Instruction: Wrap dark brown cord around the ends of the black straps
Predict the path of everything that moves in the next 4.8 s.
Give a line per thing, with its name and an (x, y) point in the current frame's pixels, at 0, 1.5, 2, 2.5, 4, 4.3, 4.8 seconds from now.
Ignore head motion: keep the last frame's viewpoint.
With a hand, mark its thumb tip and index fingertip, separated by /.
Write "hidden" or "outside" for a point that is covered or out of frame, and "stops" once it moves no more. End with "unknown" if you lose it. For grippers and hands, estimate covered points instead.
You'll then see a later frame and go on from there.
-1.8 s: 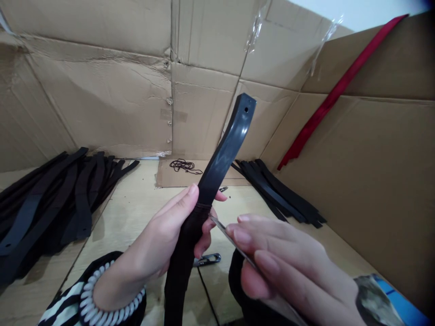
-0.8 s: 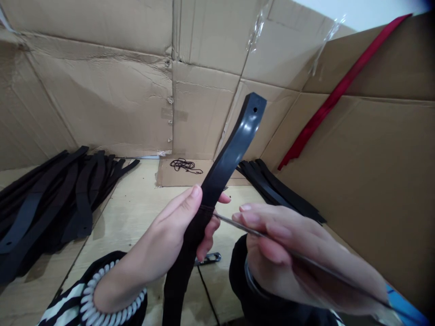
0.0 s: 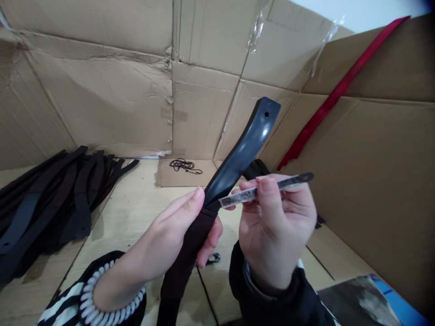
flat metal blade tool: (266, 188) (254, 190) (277, 194) (287, 253) (258, 194) (269, 191) (260, 195)
left hand: (205, 185)/(219, 241) (203, 188)/(218, 240) (204, 186)/(224, 219) (203, 186)/(227, 226) (203, 183)/(216, 237) (204, 184)/(219, 237) (208, 187)/(222, 243)
right hand: (261, 174)/(262, 183) (251, 175)/(253, 186) (272, 180)/(274, 190) (247, 236)/(258, 224) (248, 183)/(248, 192) (268, 179)/(265, 185) (256, 179)/(254, 190)

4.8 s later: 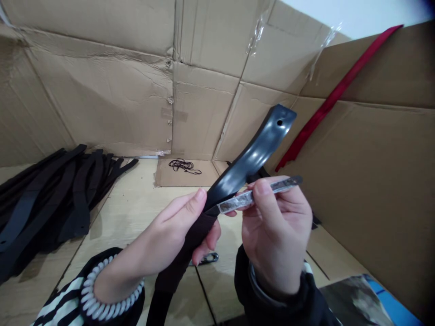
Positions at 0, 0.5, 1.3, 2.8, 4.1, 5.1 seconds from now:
black strap with dark brown sleeve: (213, 198) (213, 198) (215, 202) (203, 204) (215, 201) (214, 203)
flat metal blade tool: (260, 194) (263, 192) (268, 192) (231, 254) (244, 285) (240, 288)
left hand: (209, 186)/(222, 240) (205, 186)/(221, 237) (206, 187)/(232, 222) (199, 183)/(224, 185) (213, 211)/(227, 188) (217, 213)/(227, 191)
right hand: (256, 179)/(254, 190) (258, 176)/(256, 187) (265, 178)/(263, 190) (205, 253)/(197, 228) (218, 267)/(207, 237) (211, 264)/(209, 238)

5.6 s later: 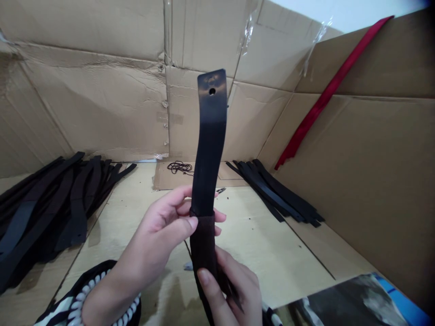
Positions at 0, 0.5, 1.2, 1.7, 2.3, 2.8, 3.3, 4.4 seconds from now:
black strap with dark brown sleeve: (203, 206) (205, 206) (203, 208) (200, 211) (203, 211) (194, 201) (237, 217) (241, 228)
flat metal blade tool: (231, 290) (232, 288) hidden hidden hidden (243, 273) (330, 261) (303, 238)
left hand: (203, 214)/(210, 196) (212, 215)/(216, 195) (222, 251)/(210, 197) (218, 244)/(206, 199) (206, 216)/(211, 194) (188, 193)/(210, 197) (223, 237)/(215, 256) (219, 246)/(211, 264)
right hand: (202, 267)/(197, 243) (204, 266)/(197, 241) (205, 272)/(200, 246) (203, 274)/(207, 245) (198, 274)/(195, 251) (249, 263)/(216, 244) (387, 257)/(311, 239) (287, 228)/(285, 235)

